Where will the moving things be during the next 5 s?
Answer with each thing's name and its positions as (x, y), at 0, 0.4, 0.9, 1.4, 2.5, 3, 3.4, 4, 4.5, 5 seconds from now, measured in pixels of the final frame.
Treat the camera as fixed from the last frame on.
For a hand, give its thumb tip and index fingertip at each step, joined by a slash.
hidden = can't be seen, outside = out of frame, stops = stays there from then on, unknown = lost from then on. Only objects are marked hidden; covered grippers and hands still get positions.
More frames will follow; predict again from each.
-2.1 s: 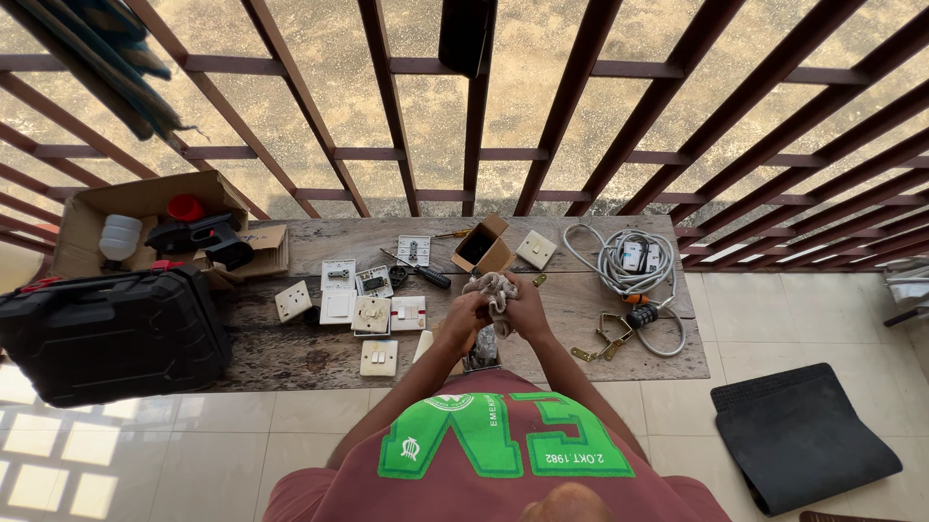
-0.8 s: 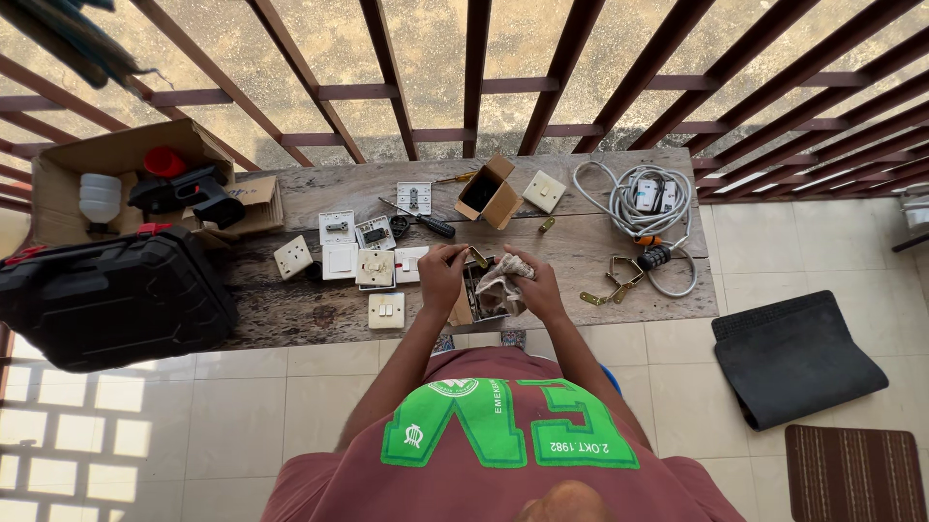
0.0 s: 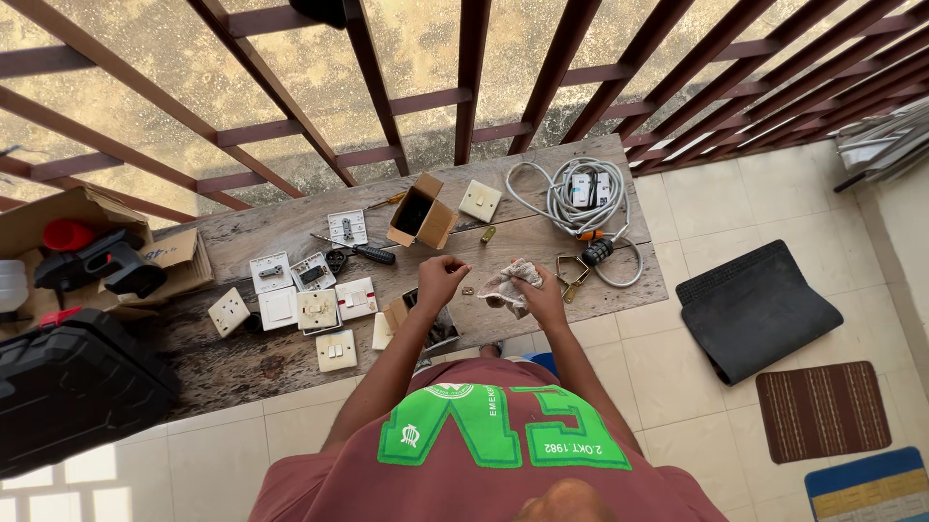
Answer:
stained off-white cloth: (511, 286) (544, 269) (519, 256) (444, 268) (465, 279) (448, 277) (443, 285) (462, 272) (459, 272) (441, 292)
brass angle bracket: (488, 233) (484, 238) (488, 253) hidden (448, 267) (448, 262) (449, 257) (449, 250) (443, 258) (447, 290)
left hand: (468, 267)/(462, 268) (487, 231)/(474, 240) (487, 258)/(489, 265) (442, 280)/(445, 289) (444, 279)/(444, 293) (443, 284)/(439, 298) (454, 284)/(455, 299) (440, 268)/(446, 286) (436, 277)/(427, 277) (431, 292)/(424, 279)
right hand: (513, 278)/(512, 262) (554, 262)/(552, 260) (526, 243)/(520, 250) (442, 267)/(444, 256) (453, 264)/(458, 265) (440, 281)/(447, 267) (450, 286)/(448, 273) (479, 250)/(464, 256) (451, 263)/(449, 263) (442, 294)/(431, 262)

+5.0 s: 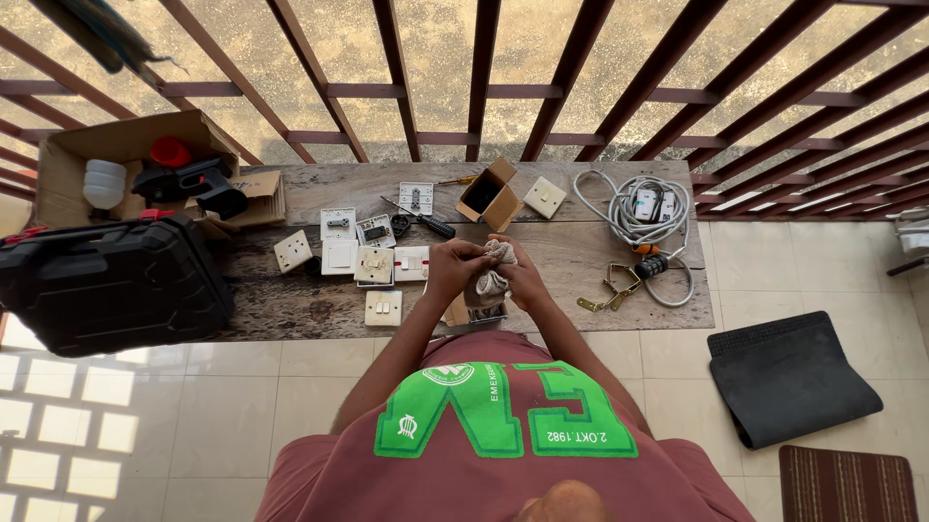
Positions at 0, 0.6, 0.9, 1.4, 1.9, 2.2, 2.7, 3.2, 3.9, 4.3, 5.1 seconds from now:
stained off-white cloth: (495, 267) (543, 286) (558, 291) (666, 302) (680, 302) (653, 265) (535, 234) (463, 247) (476, 243) (479, 237) (464, 257)
brass angle bracket: (497, 271) (493, 304) hidden hidden hidden hidden hidden hidden hidden hidden hidden
brass angle bracket: (617, 267) (617, 267) (617, 267) (617, 267) (608, 264) (603, 263) hidden hidden hidden (439, 224) hidden
left hand: (491, 260)/(487, 247) (488, 288)/(490, 283) (493, 297)/(488, 292) (606, 279)/(604, 277) (615, 269)/(607, 266) (603, 267)/(601, 272) (521, 263)/(522, 267) (457, 261)/(463, 268) (456, 245)/(457, 260) (428, 226)/(431, 243) (447, 243)/(440, 237)
right hand: (496, 268)/(492, 237) (552, 294)/(557, 267) (566, 300)/(573, 272) (674, 311)/(685, 295) (685, 309)/(695, 292) (656, 265)/(660, 251) (533, 235)/(535, 228) (463, 251)/(463, 237) (466, 242)/(470, 238) (496, 212)/(488, 219) (462, 256)/(458, 243)

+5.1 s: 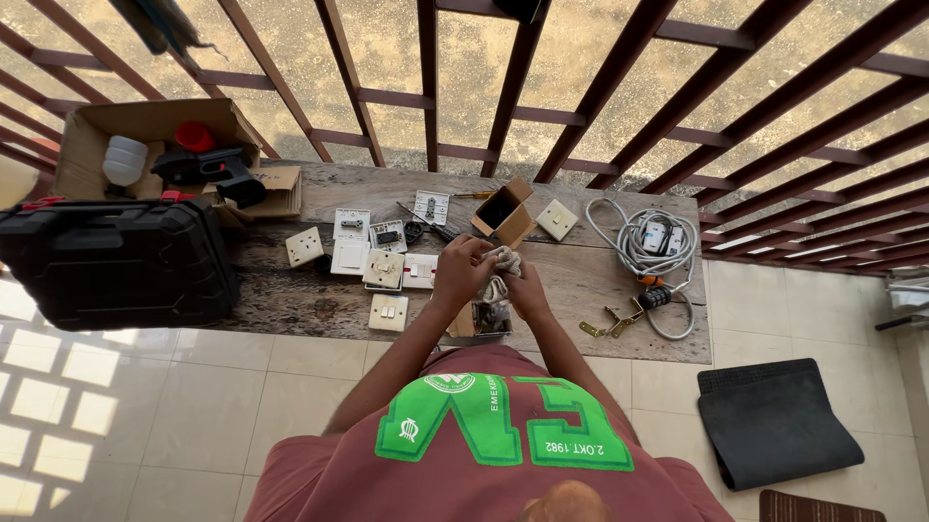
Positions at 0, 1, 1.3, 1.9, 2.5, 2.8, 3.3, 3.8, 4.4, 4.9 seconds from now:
stained off-white cloth: (499, 270) (547, 299) (557, 298) (582, 286) (705, 329) (694, 321) (594, 272) (547, 257) (544, 258) (515, 272)
brass angle bracket: hidden (501, 276) (496, 314) hidden hidden hidden hidden hidden hidden hidden
left hand: (493, 259)/(486, 251) (496, 259)/(487, 258) (503, 305)/(501, 299) (514, 294)/(513, 292) (633, 308)/(640, 308) (623, 307)/(624, 308) (571, 277)/(570, 281) (529, 274)/(534, 285) (534, 268)/(526, 278) (504, 272)/(499, 282)
right hand: (498, 269)/(495, 255) (556, 295)/(559, 286) (561, 292)/(563, 284) (589, 281)/(589, 274) (724, 326)/(723, 321) (714, 318)/(711, 313) (597, 274)/(594, 261) (543, 258)/(546, 253) (540, 262)/(548, 252) (511, 274)/(518, 264)

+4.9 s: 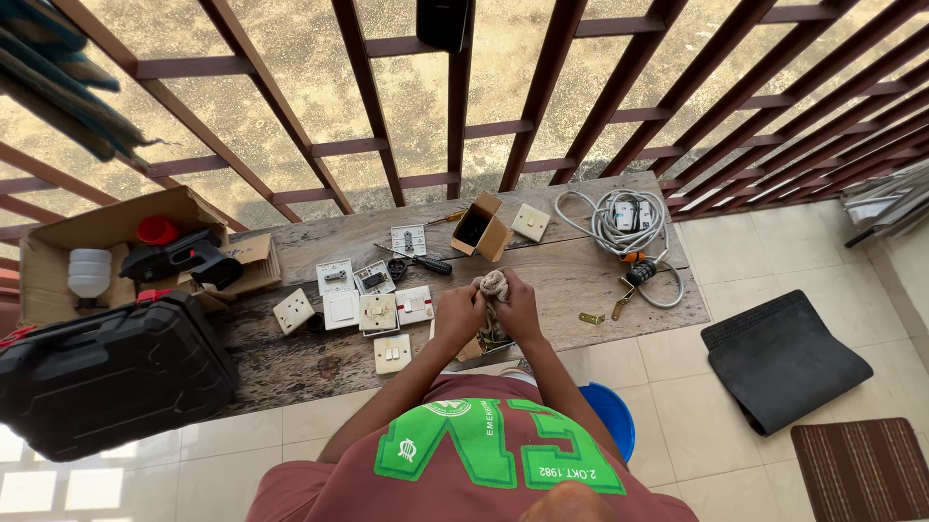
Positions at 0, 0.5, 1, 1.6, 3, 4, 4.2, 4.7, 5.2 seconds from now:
stained off-white cloth: (492, 287) (473, 278) (522, 266) (548, 271) (532, 277) (533, 285) (536, 282) (549, 280) (557, 304)
brass angle bracket: hidden hidden hidden (511, 245) (517, 287) hidden hidden (503, 305) (495, 326)
left hand: (481, 291)/(480, 302) (453, 275)/(452, 288) (508, 276)/(505, 291) (501, 251)/(510, 272) (518, 271)/(520, 283) (537, 320)/(539, 321) (524, 311)/(526, 312) (510, 310)/(510, 307) (500, 324)/(489, 326)
right hand: (488, 290)/(492, 279) (473, 286)/(474, 271) (513, 263)/(518, 260) (554, 264)/(548, 262) (528, 282)/(532, 266) (524, 275)/(525, 278) (521, 276)/(527, 272) (547, 260)/(546, 263) (558, 285)/(558, 285)

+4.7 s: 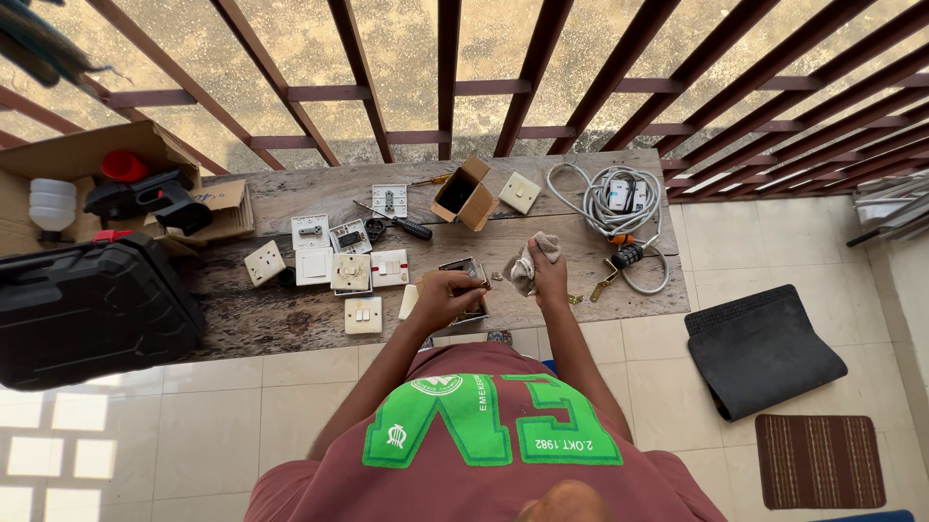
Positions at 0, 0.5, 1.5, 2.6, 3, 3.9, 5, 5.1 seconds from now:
stained off-white cloth: (531, 262) (537, 287) (667, 326) (580, 256) (493, 253) (438, 257) (411, 249) (422, 237)
brass angle bracket: (605, 280) (605, 280) (617, 284) (543, 251) (479, 257) hidden hidden hidden
left hand: (482, 293)/(483, 289) (477, 302)/(466, 302) (618, 281)/(617, 279) (543, 256)/(549, 255) (486, 262)/(487, 260) (437, 268)/(436, 268) (414, 269)/(417, 265) (416, 266)/(418, 266)
right hand: (531, 241)/(530, 244) (540, 268)/(541, 268) (692, 311)/(686, 309) (611, 232)/(592, 228) (492, 247)/(489, 235) (429, 255)/(436, 244) (401, 251)/(401, 242) (411, 232)/(418, 223)

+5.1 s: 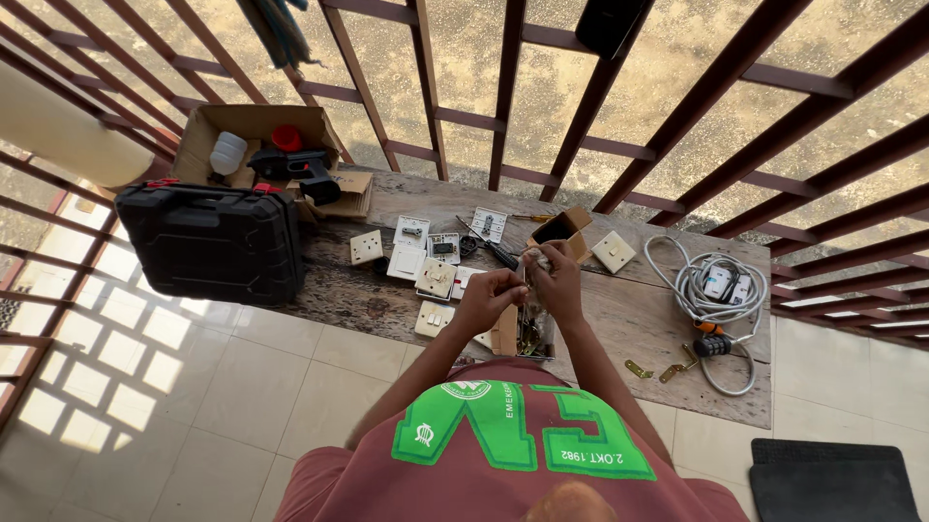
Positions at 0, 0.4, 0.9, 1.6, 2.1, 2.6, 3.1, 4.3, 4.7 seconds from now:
stained off-white cloth: (534, 264) (514, 258) (518, 265) (570, 310) (605, 308) (603, 334) (645, 355) (734, 418) (681, 330)
brass angle bracket: (671, 373) (671, 373) (671, 373) (671, 373) (671, 373) (671, 373) (671, 373) (671, 373) (624, 311)
left hand: (520, 288)/(521, 288) (499, 256)/(516, 262) (505, 253)/(518, 262) (558, 318)/(560, 318) (541, 324)/(543, 319) (534, 312)/(536, 313) (549, 310)/(549, 309) (689, 346)/(689, 348) (624, 318)/(623, 321)
right hand: (527, 256)/(533, 250) (508, 255)/(518, 248) (519, 271)/(524, 255) (569, 288)/(567, 291) (628, 288)/(620, 290) (624, 312)/(615, 312) (675, 338)/(663, 334) (774, 411)/(758, 404) (707, 323)/(692, 313)

